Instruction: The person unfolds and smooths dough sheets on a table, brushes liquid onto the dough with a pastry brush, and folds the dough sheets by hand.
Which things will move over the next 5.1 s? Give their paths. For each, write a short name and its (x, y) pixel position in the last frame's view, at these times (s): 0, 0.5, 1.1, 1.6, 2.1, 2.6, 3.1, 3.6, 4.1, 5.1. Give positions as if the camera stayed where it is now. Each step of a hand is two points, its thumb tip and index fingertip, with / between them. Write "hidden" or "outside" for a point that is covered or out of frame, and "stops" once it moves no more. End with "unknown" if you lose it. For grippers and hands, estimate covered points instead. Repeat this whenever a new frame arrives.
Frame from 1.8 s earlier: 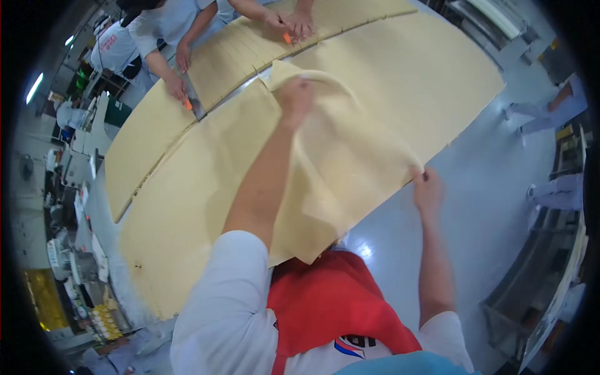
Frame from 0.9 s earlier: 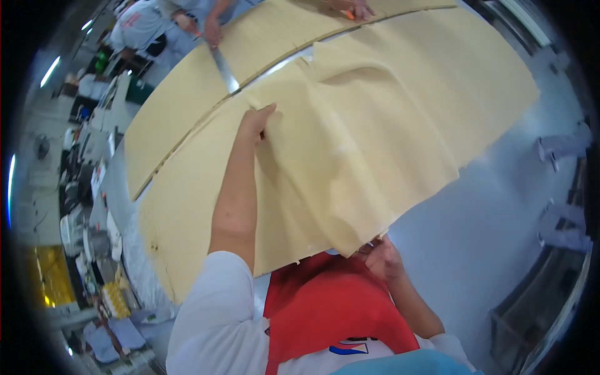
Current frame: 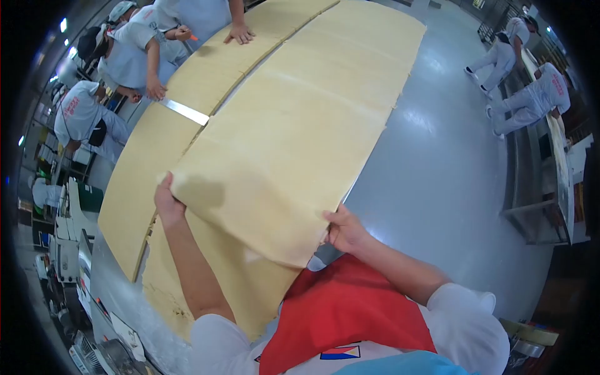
long dough sheet with ragged end: (300, 131) (292, 136) (284, 125) (286, 135) (275, 165) (265, 176) (216, 237) (222, 257) (224, 246) (276, 183)
left hand: (168, 172)/(173, 168) (207, 189)/(202, 182) (216, 153)/(214, 156) (191, 175)/(178, 176) (181, 183)/(167, 187) (186, 191)/(176, 185) (109, 275)/(107, 259) (127, 305)/(125, 300) (164, 257)/(151, 246) (152, 238)/(152, 234)
right hand: (329, 208)/(321, 201) (343, 164)/(340, 165) (332, 147)/(334, 127) (363, 212)/(361, 204) (319, 260)/(322, 248) (288, 253)/(283, 246) (220, 353)/(211, 342) outside/(217, 370) (275, 313)/(275, 304) (274, 274)/(270, 270)

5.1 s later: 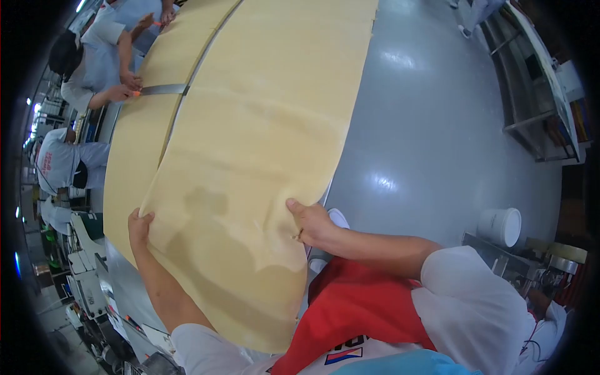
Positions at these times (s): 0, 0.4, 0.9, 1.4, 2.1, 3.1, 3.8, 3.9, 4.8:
long dough sheet with ragged end: (272, 103) (271, 101) (250, 100) (227, 126) (230, 183) (198, 270) (194, 356) (200, 356) (196, 360)
left hand: (153, 214)/(152, 210) (156, 214)/(152, 211) (159, 239)/(146, 239) (221, 322)/(210, 331) (198, 329)/(199, 322) (180, 300)/(180, 294) (178, 369)/(177, 360) (182, 374)/(180, 367) outside/(192, 369)
right hand: (295, 198)/(289, 199) (318, 175)/(318, 174) (249, 126)/(252, 96) (218, 160)/(208, 137) (262, 231)/(246, 210) (288, 336)/(281, 316) (266, 355)/(264, 350) (264, 361)/(262, 355) (246, 349)/(243, 342)

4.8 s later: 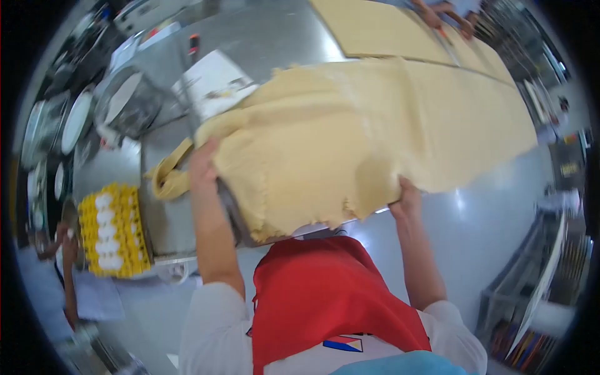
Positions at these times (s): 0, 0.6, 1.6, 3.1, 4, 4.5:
long dough sheet with ragged end: (450, 122) (465, 126) (478, 111) (478, 105) (473, 99) (470, 92)
left hand: (214, 137)/(223, 132) (208, 133)/(199, 132) (373, 68)/(353, 66) (357, 63)/(341, 58) (347, 66)/(340, 60) (354, 70)/(357, 64)
right hand: (401, 177)/(395, 171) (431, 175)/(427, 172) (468, 157)/(473, 145) (445, 78)/(448, 72) (386, 78)/(385, 65) (372, 66)/(361, 61)

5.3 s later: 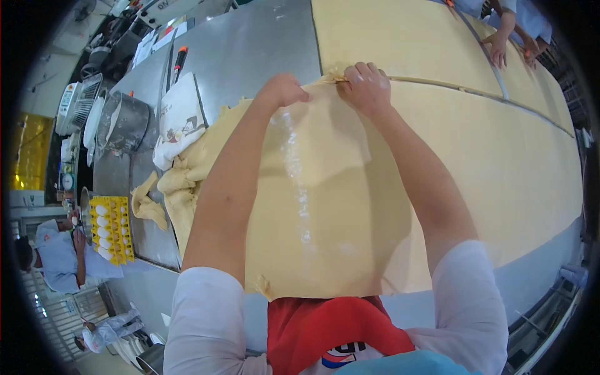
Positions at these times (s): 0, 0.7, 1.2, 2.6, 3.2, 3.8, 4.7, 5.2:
long dough sheet with ragged end: (502, 169) (505, 173) (502, 168) (438, 218) (398, 222) (375, 230) (362, 220) (384, 196)
left hand: (309, 99)/(297, 89) (308, 87)/(304, 89) (302, 102)/(296, 95) (260, 107)/(257, 96) (252, 102)/(253, 88) (242, 92)/(240, 78) (203, 170)/(199, 145) (190, 203)/(181, 191)
right hand: (348, 85)/(351, 77) (353, 97)/(352, 87) (355, 93)/(355, 87) (314, 246)/(327, 224) (301, 298)/(297, 296) (256, 289)/(261, 284) (255, 245)/(272, 226) (246, 112)/(260, 86)

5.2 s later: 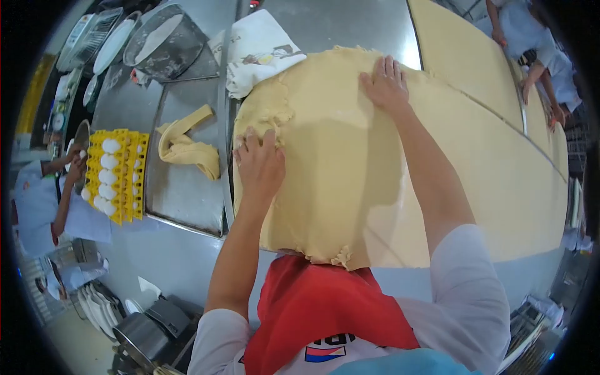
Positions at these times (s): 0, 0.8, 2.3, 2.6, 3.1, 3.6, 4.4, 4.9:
long dough sheet with ragged end: (492, 183) (452, 202) (469, 270) (464, 269) (488, 151) stops
left hand: (278, 150)/(270, 132) (262, 180)/(257, 163) (299, 255)/(314, 252) (305, 250)/(307, 251) (342, 263)/(335, 246) (355, 248)/(361, 226) (514, 228)/(520, 210) (545, 244)/(549, 233)
right hand: (363, 74)/(379, 57) (276, 178)/(269, 158) (325, 260)/(326, 252) (335, 284)/(333, 271) (397, 260)/(413, 237) (473, 270)/(486, 260) (463, 314)/(462, 314) (426, 334)/(423, 335)

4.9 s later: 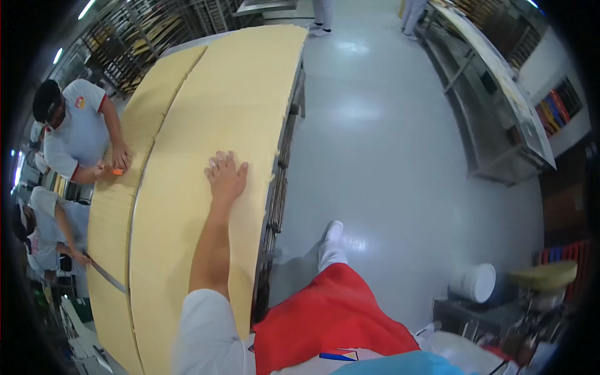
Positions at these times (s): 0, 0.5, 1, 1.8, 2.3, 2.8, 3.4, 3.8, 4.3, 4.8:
clear plastic measuring jug: hidden hidden hidden hidden hidden (512, 58) (517, 77) (525, 84) (504, 94) (463, 77)
red-handled pastry brush: hidden hidden hidden hidden hidden (513, 56) (520, 74) (528, 80) (507, 91) (468, 78)
left hand: (244, 168)/(226, 156) (245, 89)/(232, 86) (303, 16)/(295, 19) (365, 35)/(361, 36) (460, 25)/(460, 28) (503, 53)/(502, 56) (517, 77)/(519, 79) (523, 79)/(525, 81) (503, 98)/(503, 98) (462, 92)/(470, 101)
right hand: (399, 334)/(401, 334) (408, 125)/(408, 125) (426, 154)/(425, 158) (439, 53)/(439, 56) (427, 94)/(428, 97) (470, 86)/(471, 92) (427, 42)/(426, 42) (412, 55)/(411, 57) (490, 77)/(489, 81) (456, 90)/(450, 92)

